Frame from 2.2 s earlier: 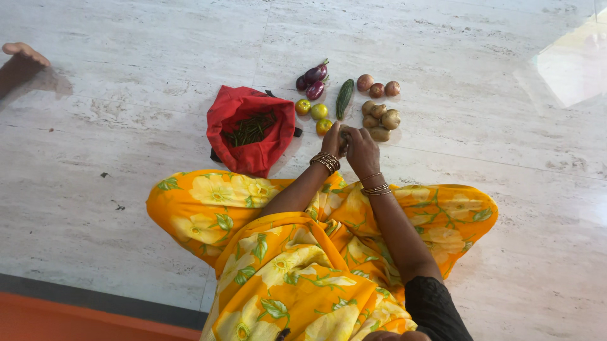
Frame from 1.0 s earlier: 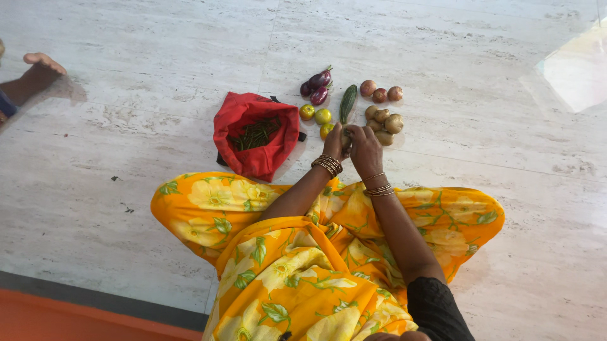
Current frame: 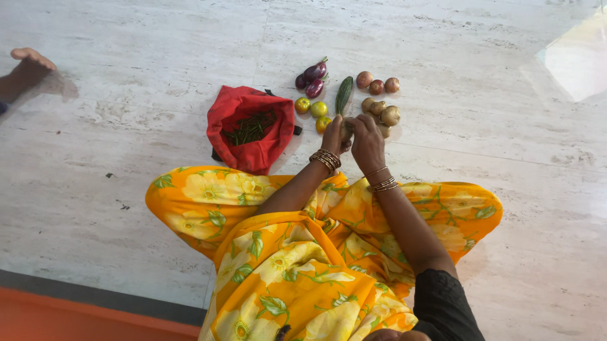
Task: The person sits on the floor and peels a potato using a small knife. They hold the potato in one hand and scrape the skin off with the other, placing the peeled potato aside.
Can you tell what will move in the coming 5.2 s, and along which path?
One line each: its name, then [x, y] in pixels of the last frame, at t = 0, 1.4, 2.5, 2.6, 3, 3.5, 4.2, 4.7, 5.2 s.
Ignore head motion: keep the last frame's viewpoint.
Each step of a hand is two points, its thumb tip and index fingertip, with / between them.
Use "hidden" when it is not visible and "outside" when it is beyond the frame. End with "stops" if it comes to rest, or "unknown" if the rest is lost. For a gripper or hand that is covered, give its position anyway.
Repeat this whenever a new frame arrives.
left hand: [337, 113]/[347, 124] [347, 113]/[349, 127] [330, 112]/[342, 125] [330, 112]/[342, 124] [330, 110]/[342, 121] [334, 109]/[344, 123] [351, 121]/[347, 121] [341, 111]/[350, 124] [339, 107]/[347, 119]

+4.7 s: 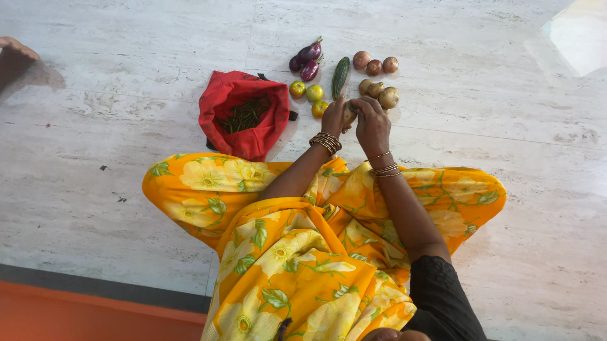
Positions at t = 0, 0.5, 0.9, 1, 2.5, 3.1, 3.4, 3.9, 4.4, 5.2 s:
brown potato: [348, 114] [343, 113] [342, 111] [344, 114] [339, 109] [335, 108] [337, 108] [342, 110] stops
left hand: [340, 95]/[349, 108] [337, 91]/[346, 104] [335, 92]/[345, 103] [337, 93]/[346, 104] [326, 94]/[339, 107] [320, 100]/[334, 102] [325, 96]/[339, 104] [332, 95]/[342, 105] [335, 95]/[346, 104] [335, 95]/[347, 106]
right hand: [359, 109]/[354, 101] [351, 117]/[347, 109] [352, 117]/[347, 108] [353, 112]/[349, 105] [351, 113]/[349, 106] [349, 119]/[345, 114] [349, 119]/[346, 113] [352, 113]/[349, 107] stops

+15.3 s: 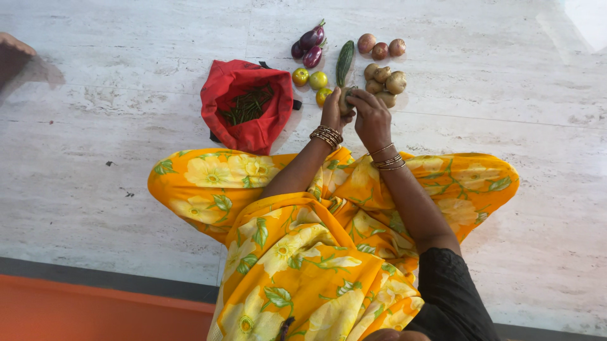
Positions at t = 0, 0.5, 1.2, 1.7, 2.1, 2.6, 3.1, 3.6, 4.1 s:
left hand: [336, 87]/[348, 93] [337, 86]/[350, 90] [344, 88]/[354, 94] [347, 85]/[359, 93] [350, 87]/[357, 96] [342, 88]/[351, 99] [337, 90]/[344, 96] [340, 89]/[344, 95] [344, 89]/[355, 94]
right hand: [360, 108]/[350, 98] [361, 104]/[354, 95] [363, 108]/[356, 100] [364, 113]/[354, 100] [366, 110]/[356, 97] [358, 116]/[346, 104] [350, 117]/[344, 107] [354, 111]/[351, 103] [365, 101]/[360, 93]

